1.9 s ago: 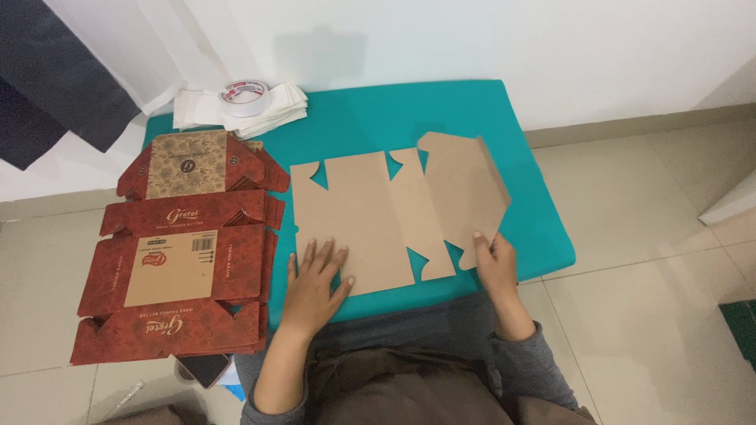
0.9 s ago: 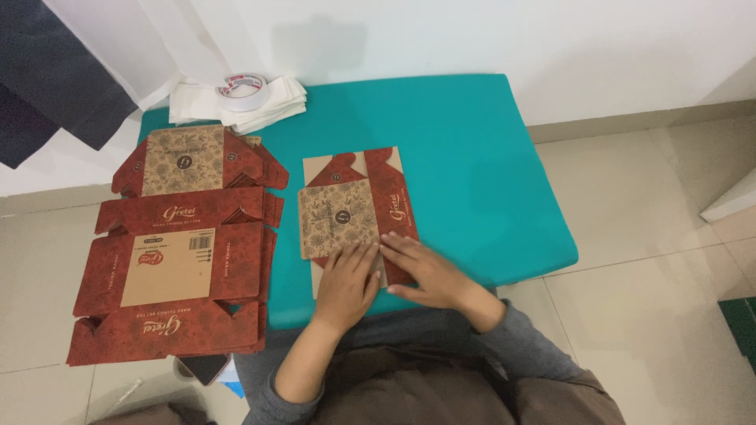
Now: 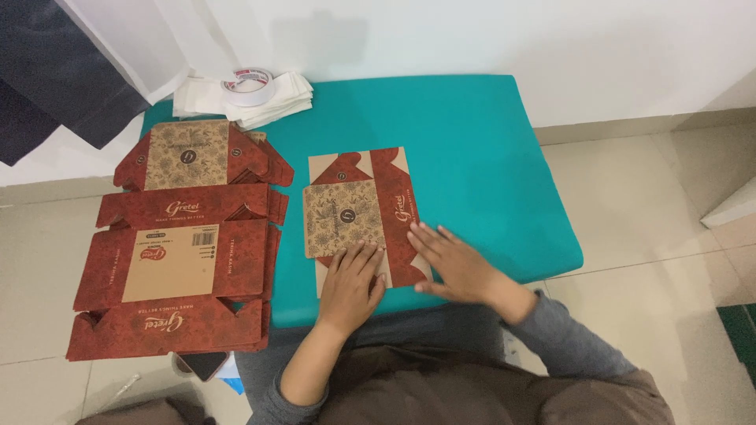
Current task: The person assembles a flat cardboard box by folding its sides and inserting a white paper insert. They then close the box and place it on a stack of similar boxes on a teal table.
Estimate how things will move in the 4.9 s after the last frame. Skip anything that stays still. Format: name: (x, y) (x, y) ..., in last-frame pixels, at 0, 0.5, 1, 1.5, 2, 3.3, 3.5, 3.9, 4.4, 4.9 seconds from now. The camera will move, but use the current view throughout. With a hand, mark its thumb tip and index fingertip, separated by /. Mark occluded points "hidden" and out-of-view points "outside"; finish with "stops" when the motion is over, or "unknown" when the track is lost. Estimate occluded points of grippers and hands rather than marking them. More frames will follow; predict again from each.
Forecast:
red and brown cardboard box: (364, 218) (360, 219) (359, 215) (356, 211) (405, 206) (378, 186) (375, 187) (388, 178) stops
left hand: (384, 278)/(382, 252) (328, 266)/(315, 240) (320, 277)/(303, 243) (324, 278)/(294, 240) (329, 277)/(330, 249) (328, 239)/(313, 213) (334, 247)/(319, 224) (375, 261)/(369, 248) (349, 234)/(336, 202) (391, 249)/(379, 217)
right hand: (410, 289)/(407, 238) (386, 270)/(389, 231) (367, 260)/(368, 225) (381, 239)/(377, 230) (473, 229)/(482, 205) (405, 257)/(397, 230) (396, 278)/(394, 242) (439, 245)/(443, 212) (443, 234)/(452, 200) (406, 255)/(411, 218)

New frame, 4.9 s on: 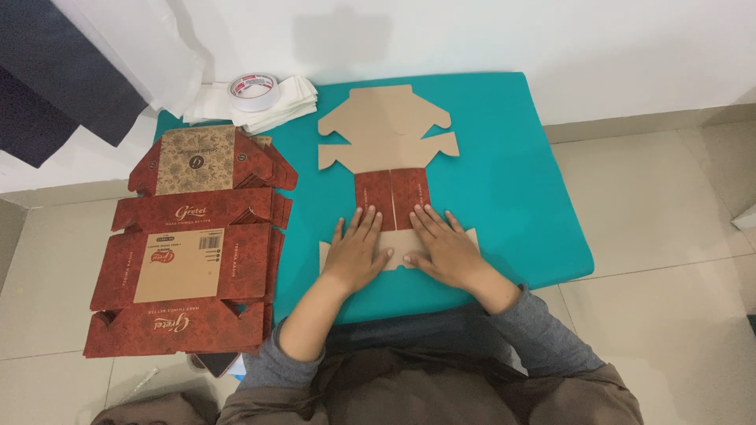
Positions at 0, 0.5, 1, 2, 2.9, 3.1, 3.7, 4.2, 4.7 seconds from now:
red and brown cardboard box: (391, 183) (390, 215) (387, 218) (382, 201) (384, 204) (383, 204) (383, 201) (390, 200) (386, 215)
left hand: (391, 250)/(380, 218) (388, 282)/(371, 233) (350, 271)/(336, 228) (326, 264)/(326, 232) (415, 283)/(425, 242) (414, 282)/(424, 247) (413, 270)/(428, 246) (346, 247)/(356, 220) (388, 256)/(382, 228)
right hand: (406, 257)/(412, 219) (411, 316)/(409, 257) (454, 313)/(445, 280) (454, 249)/(448, 234) (443, 260)/(425, 238) (446, 256)/(428, 232) (439, 243)/(417, 221) (448, 251)/(440, 246) (473, 258)/(448, 233)

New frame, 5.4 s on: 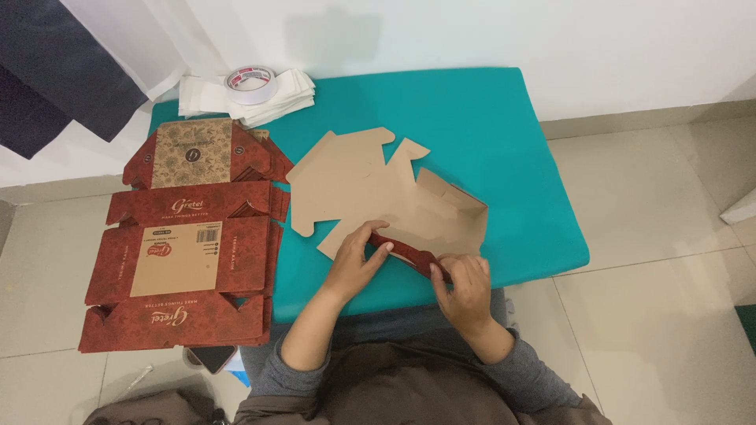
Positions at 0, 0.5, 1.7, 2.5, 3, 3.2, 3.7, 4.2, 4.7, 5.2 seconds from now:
red and brown cardboard box: (390, 207) (388, 205) (385, 188) (388, 187) (386, 186) (387, 186) (389, 191) (389, 191) (389, 197) (390, 216)
left hand: (392, 245)/(389, 225) (392, 249)/(389, 217) (324, 246)/(317, 216) (359, 258)/(365, 251) (350, 250)/(362, 237) (346, 245)/(361, 234) (353, 246)/(368, 245) (356, 245)/(370, 240) (348, 246)/(363, 240) (322, 236)/(325, 212)
right hand: (430, 266)/(436, 266) (419, 265)/(407, 248) (392, 272)/(381, 248) (385, 254)/(370, 236) (447, 237)/(437, 225) (433, 229)/(430, 226) (398, 229)/(395, 220) (386, 240)/(365, 224) (464, 208)/(472, 183) (461, 248)/(485, 208)

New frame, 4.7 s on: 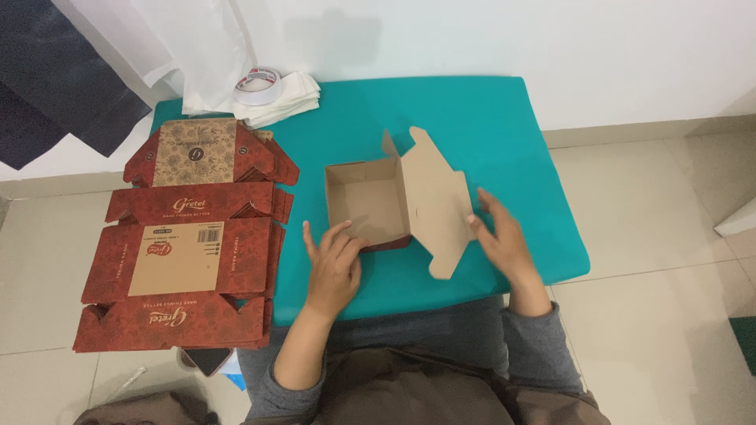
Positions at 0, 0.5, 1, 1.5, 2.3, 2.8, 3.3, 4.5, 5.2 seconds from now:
red and brown cardboard box: (396, 203) (396, 222) (367, 208) (366, 193) (376, 190) (376, 181) (345, 204) stops
left hand: (353, 251)/(369, 245) (328, 240)/(333, 216) (349, 266)/(344, 244) (307, 218)/(295, 207) (425, 243)/(417, 180) (396, 231)/(402, 174) (308, 268)/(275, 241) (365, 239)/(368, 232) (365, 237)/(369, 231)
right hand: (470, 216)/(479, 191) (467, 256)/(491, 217) (426, 214)/(432, 180) (437, 203)/(441, 192) (379, 284)/(375, 257) (378, 279)/(379, 263) (385, 246)/(387, 244) (391, 236)/(388, 222) (412, 226)/(406, 224)

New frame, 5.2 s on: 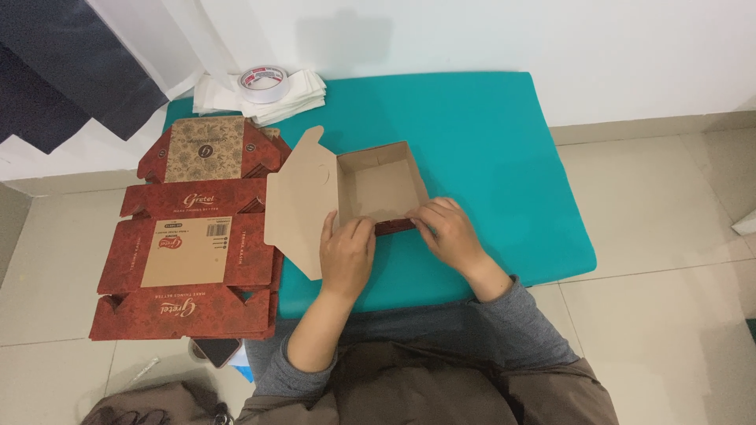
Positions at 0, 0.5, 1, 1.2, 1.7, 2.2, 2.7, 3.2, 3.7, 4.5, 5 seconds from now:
red and brown cardboard box: (354, 197) (360, 197) (362, 195) (380, 192) (387, 218) (387, 217) (398, 212) (391, 215) (397, 224) (393, 216) (392, 219)
left hand: (369, 230)/(373, 224) (380, 234)/(390, 215) (380, 234)/(391, 226) (370, 232)/(381, 231) (339, 237)/(354, 232) (350, 241)/(333, 191) (351, 236)/(304, 192) (324, 216)/(330, 196) (349, 188)/(340, 172) (351, 155)/(353, 155) (364, 143)/(369, 134)
right hand: (416, 219)/(409, 217) (414, 219)/(409, 219) (421, 220)/(421, 220) (406, 247)/(410, 246) (442, 230)/(432, 220) (432, 204)/(437, 175) (440, 196)/(456, 163) (444, 198)/(432, 168) (422, 189)/(433, 164) (433, 154)/(429, 164) (421, 133)/(417, 136)

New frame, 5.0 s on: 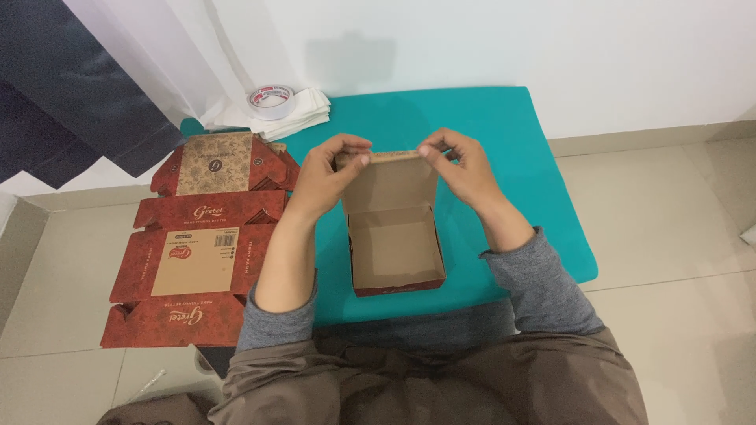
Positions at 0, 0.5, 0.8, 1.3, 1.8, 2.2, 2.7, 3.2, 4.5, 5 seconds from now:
white paper insert: hidden hidden hidden (294, 106) (305, 102) (306, 103) (264, 77) (280, 109) (394, 254) (392, 253)
left hand: (367, 157)/(372, 148) (368, 156)/(374, 154) (357, 155)/(363, 150) (253, 127)/(260, 124) (313, 107)/(306, 102) (304, 106)/(301, 105) (239, 54)/(241, 54) (238, 86)/(230, 76) (364, 257)/(365, 250) (382, 271)/(362, 275)
right hand: (421, 147)/(419, 149) (419, 152)/(419, 155) (434, 149)/(430, 150) (463, 158)/(456, 143) (461, 154)/(451, 147) (464, 159)/(457, 152) (461, 155)/(454, 145) (453, 145)/(452, 137) (414, 240)/(412, 236) (405, 267)/(425, 266)

